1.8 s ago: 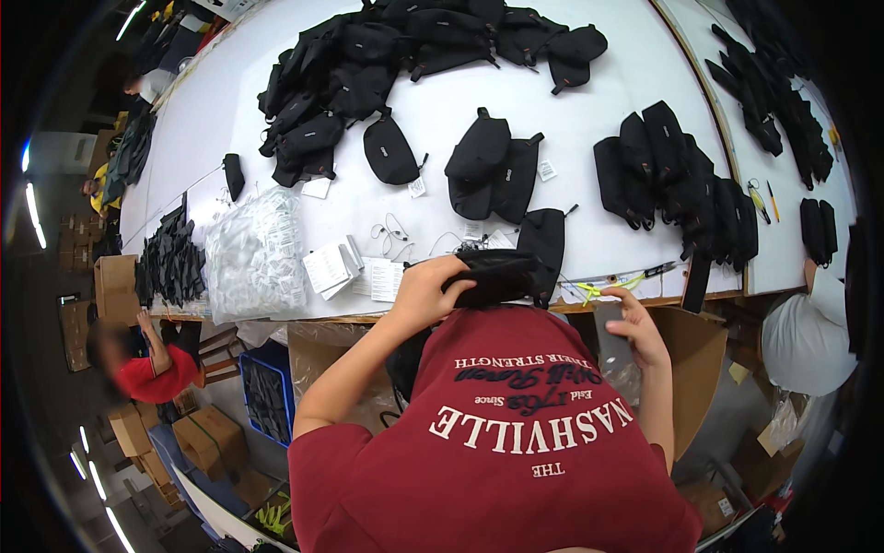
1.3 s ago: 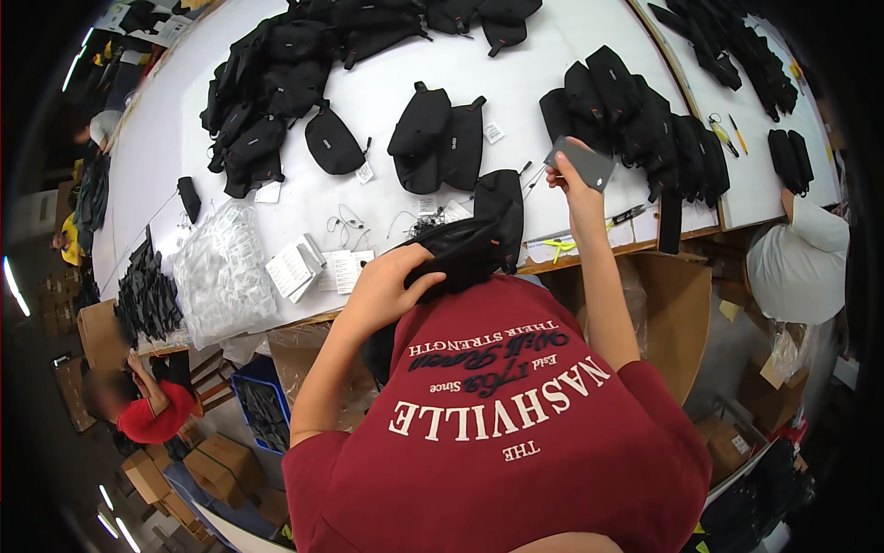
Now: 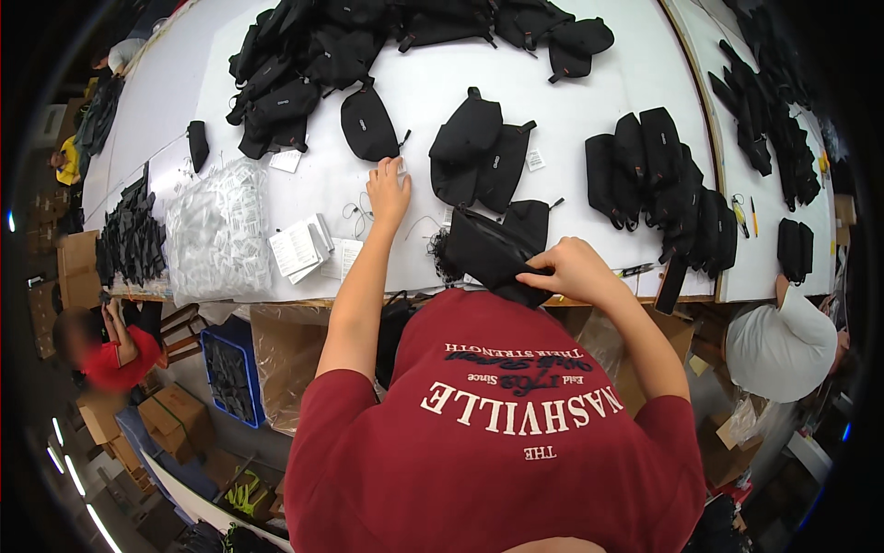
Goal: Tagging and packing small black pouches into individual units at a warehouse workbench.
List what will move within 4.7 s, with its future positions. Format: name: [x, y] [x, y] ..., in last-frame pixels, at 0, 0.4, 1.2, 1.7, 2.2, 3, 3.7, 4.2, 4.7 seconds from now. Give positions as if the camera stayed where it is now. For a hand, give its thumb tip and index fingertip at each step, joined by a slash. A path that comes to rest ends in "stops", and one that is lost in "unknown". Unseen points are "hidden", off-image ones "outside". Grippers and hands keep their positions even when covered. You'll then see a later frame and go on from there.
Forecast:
black zip pouch: [495, 256] [503, 234] [467, 233] [470, 244] [481, 281] [453, 237] [494, 249] [692, 203] [706, 197]
small white sachet: [401, 167] [486, 189] hidden hidden hidden hidden hidden hidden hidden
left hand: [405, 175]/[399, 160] [464, 189]/[463, 181] [414, 239]/[415, 200] [385, 214]/[401, 187] [460, 204]/[491, 188] [421, 138]/[442, 147] [455, 243]/[438, 220] [456, 220]/[457, 213] [347, 257]/[323, 244]
right hand: [524, 280]/[537, 276] [525, 249]/[527, 238] [524, 286]/[514, 256] [560, 269]/[564, 267] [504, 225]/[510, 205] [493, 325]/[492, 318] [570, 267]/[555, 232] [718, 236]/[712, 226] [509, 246]/[509, 241]

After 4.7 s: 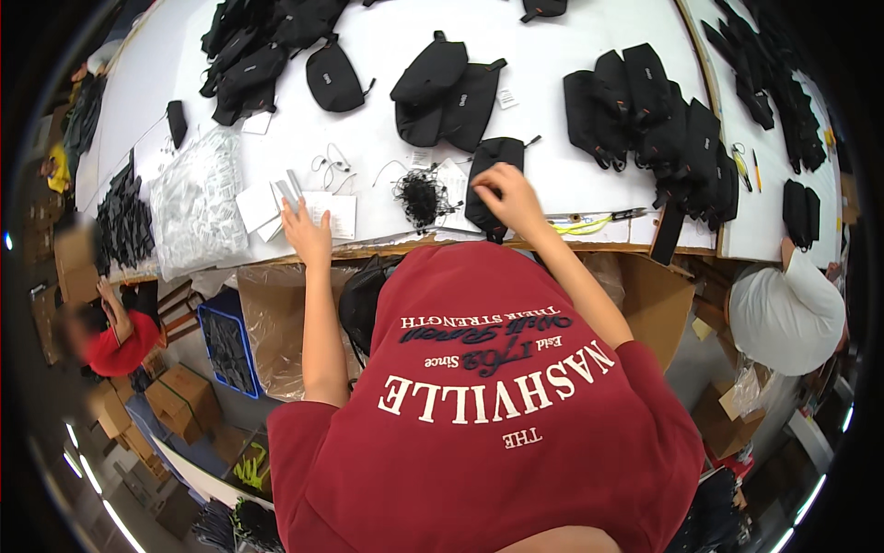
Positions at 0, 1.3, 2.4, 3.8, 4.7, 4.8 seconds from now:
gray and white hang tag: hidden [375, 259] [419, 217] [529, 211] stops
black tag string: hidden [385, 117] [441, 189] [539, 183] [494, 222] [498, 220]
left hand: [322, 212]/[298, 201] [363, 237]/[362, 226] [430, 211]/[430, 185] [530, 178]/[528, 177] [484, 225]/[484, 213] [486, 223]/[486, 213]
right hand: [483, 188]/[483, 184] [396, 120]/[404, 118] [451, 201]/[457, 196] [547, 178]/[542, 191] [509, 232]/[510, 226] [506, 228]/[506, 221]

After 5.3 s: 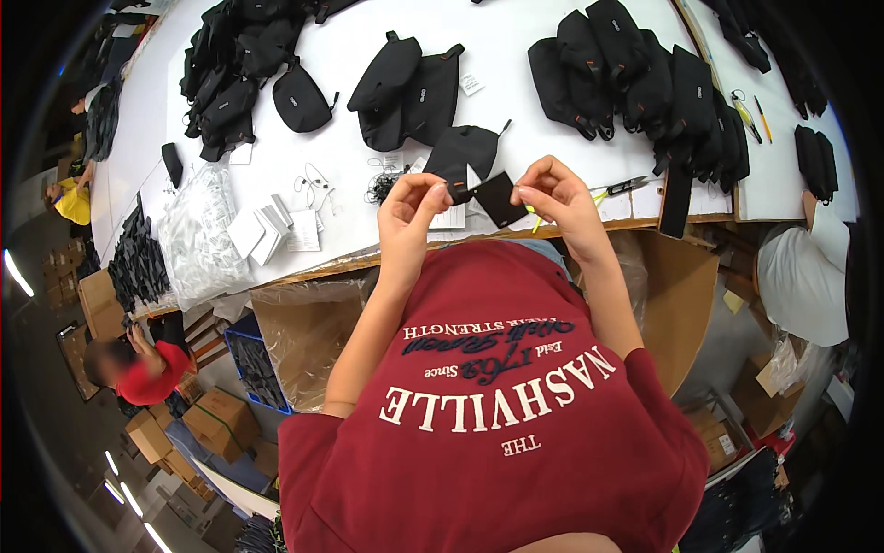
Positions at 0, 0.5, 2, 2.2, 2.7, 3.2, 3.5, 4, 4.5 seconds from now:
black zip pouch: [463, 158] [469, 156] [436, 212] [463, 154] [464, 196] [459, 216] [479, 243] [479, 243] [491, 243]
gray and white hang tag: [499, 199] [496, 171] [529, 223] [509, 137] [502, 180] [495, 200] [506, 192] [499, 198] [575, 284]
black tag string: [470, 195] [498, 186] hidden hidden hidden hidden hidden hidden hidden
left hand: [442, 189]/[443, 185] [490, 195]/[484, 197] [566, 314]/[559, 302] [510, 231]/[520, 199] [441, 232]/[452, 220] [444, 251]/[463, 236] [448, 252]/[464, 230] [446, 254]/[463, 235] [467, 270]/[475, 255]
right hand: [520, 191]/[523, 184] [505, 182]/[512, 172] [477, 197]/[461, 208] [507, 181]/[494, 160] [532, 177]/[521, 158] [516, 193]/[505, 180] [515, 207]/[491, 176] [518, 219]/[494, 204] [550, 183]/[494, 200]

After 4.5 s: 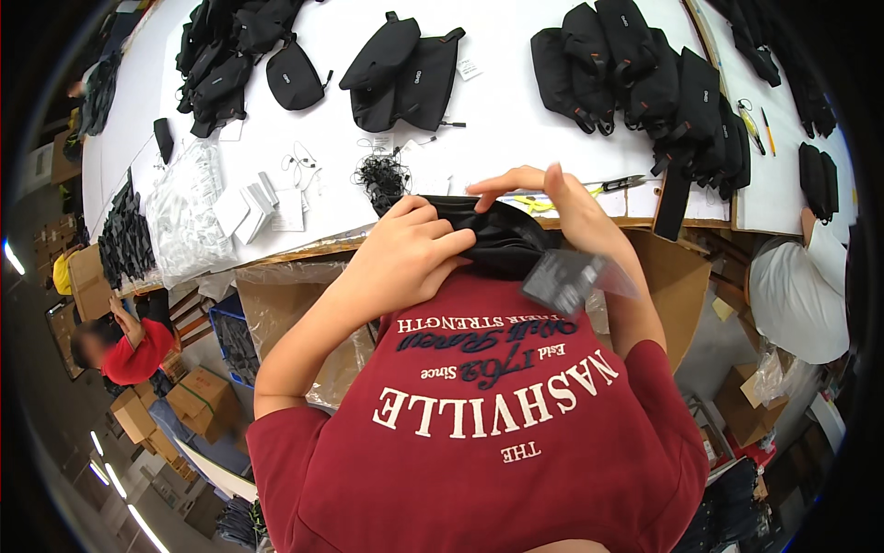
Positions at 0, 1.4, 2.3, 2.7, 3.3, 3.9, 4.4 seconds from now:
black zip pouch: [477, 232] [459, 222] [466, 233] [458, 221] [475, 206] [451, 135] [412, 136]
gray and white hang tag: [562, 281] [530, 151] [558, 222] [658, 199] hidden hidden hidden
left hand: [450, 259]/[459, 244] [471, 265]/[475, 248] [448, 263]/[453, 249] [439, 244]/[439, 228] [475, 235]/[477, 220] [459, 153]/[455, 135] [385, 133]/[400, 109]
right hand: [541, 172]/[482, 187] [503, 195]/[506, 181] [547, 238]/[551, 208] [650, 205]/[651, 201] [501, 222]/[494, 198] [492, 186]/[493, 166] [523, 196]/[509, 180]

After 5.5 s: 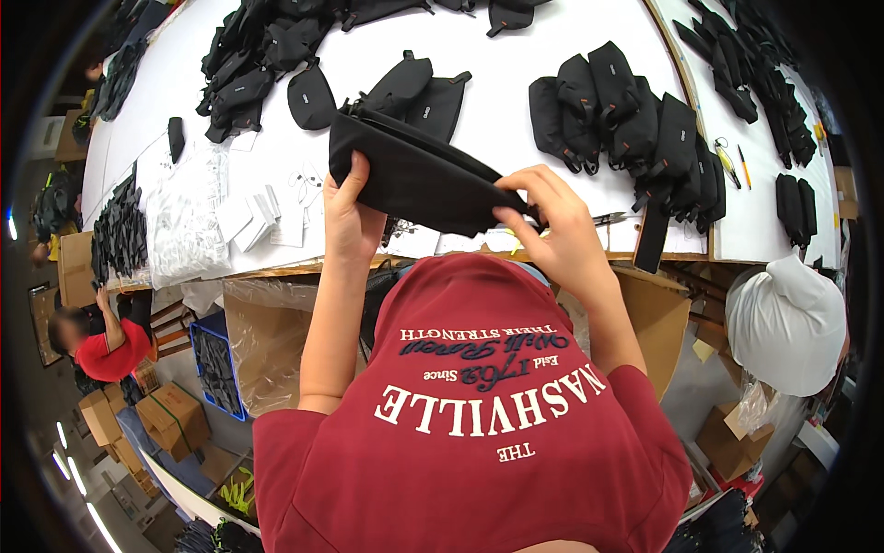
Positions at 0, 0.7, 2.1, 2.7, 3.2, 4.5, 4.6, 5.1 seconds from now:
black zip pouch: [421, 173] [421, 184] [408, 166] [436, 161] [414, 127] [424, 182] [420, 186] [400, 163]
left hand: [354, 155]/[371, 135] [373, 152]/[373, 131] [326, 107]/[393, 104] [439, 185]/[458, 164] [413, 145]/[429, 129] [425, 196]/[450, 159] [429, 180]/[446, 156] [390, 145]/[419, 135]
right hand: [505, 215]/[508, 195] [511, 232]/[512, 215] [474, 202]/[476, 190] [490, 183]/[491, 154] [483, 233]/[502, 235] [489, 190]/[491, 176] [484, 198]/[483, 186] [469, 250]/[467, 240]

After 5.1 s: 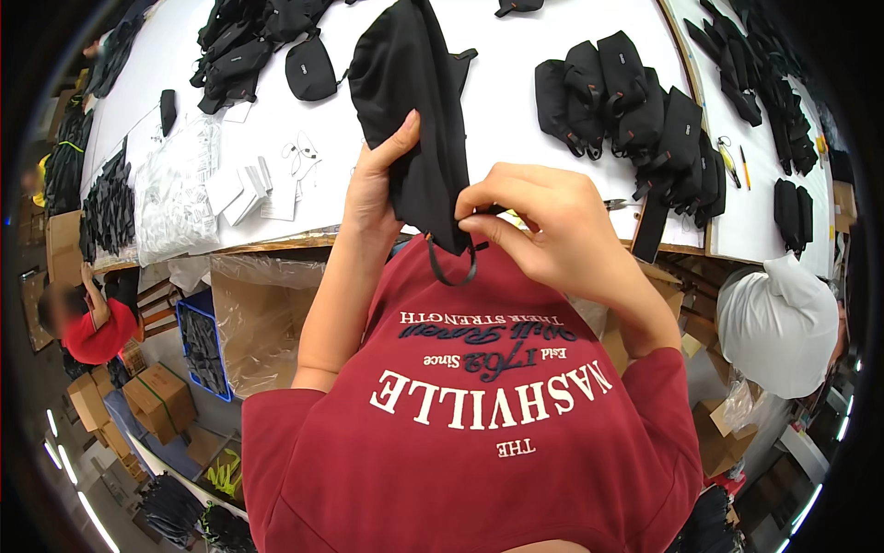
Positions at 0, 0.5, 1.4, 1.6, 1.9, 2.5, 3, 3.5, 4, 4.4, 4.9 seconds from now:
black zip pouch: [417, 122] [393, 115] [493, 134] [494, 178] [503, 175] [509, 192] [707, 173] [689, 161] stops
black tag string: hidden hidden hidden hidden hidden hidden hidden hidden [391, 165] [425, 174] [417, 176]
left hand: [396, 112]/[426, 105] [365, 104]/[398, 109] [407, 154]/[371, 113] [426, 185]/[408, 122] [438, 228]/[431, 163] [430, 209]/[440, 192] [360, 190]/[331, 169] [353, 184]/[350, 184] [364, 159]/[369, 162] [420, 190]/[419, 195] [419, 187]/[415, 189]
right hand: [477, 225]/[476, 213] [473, 222]/[490, 210] [514, 204]/[510, 168] [529, 198]/[526, 178] [535, 200]/[537, 165] [554, 218]/[549, 202] [684, 149]/[693, 147] [540, 170]/[535, 158] [413, 160]/[406, 182] [429, 164]/[435, 187] [423, 185]/[427, 178]

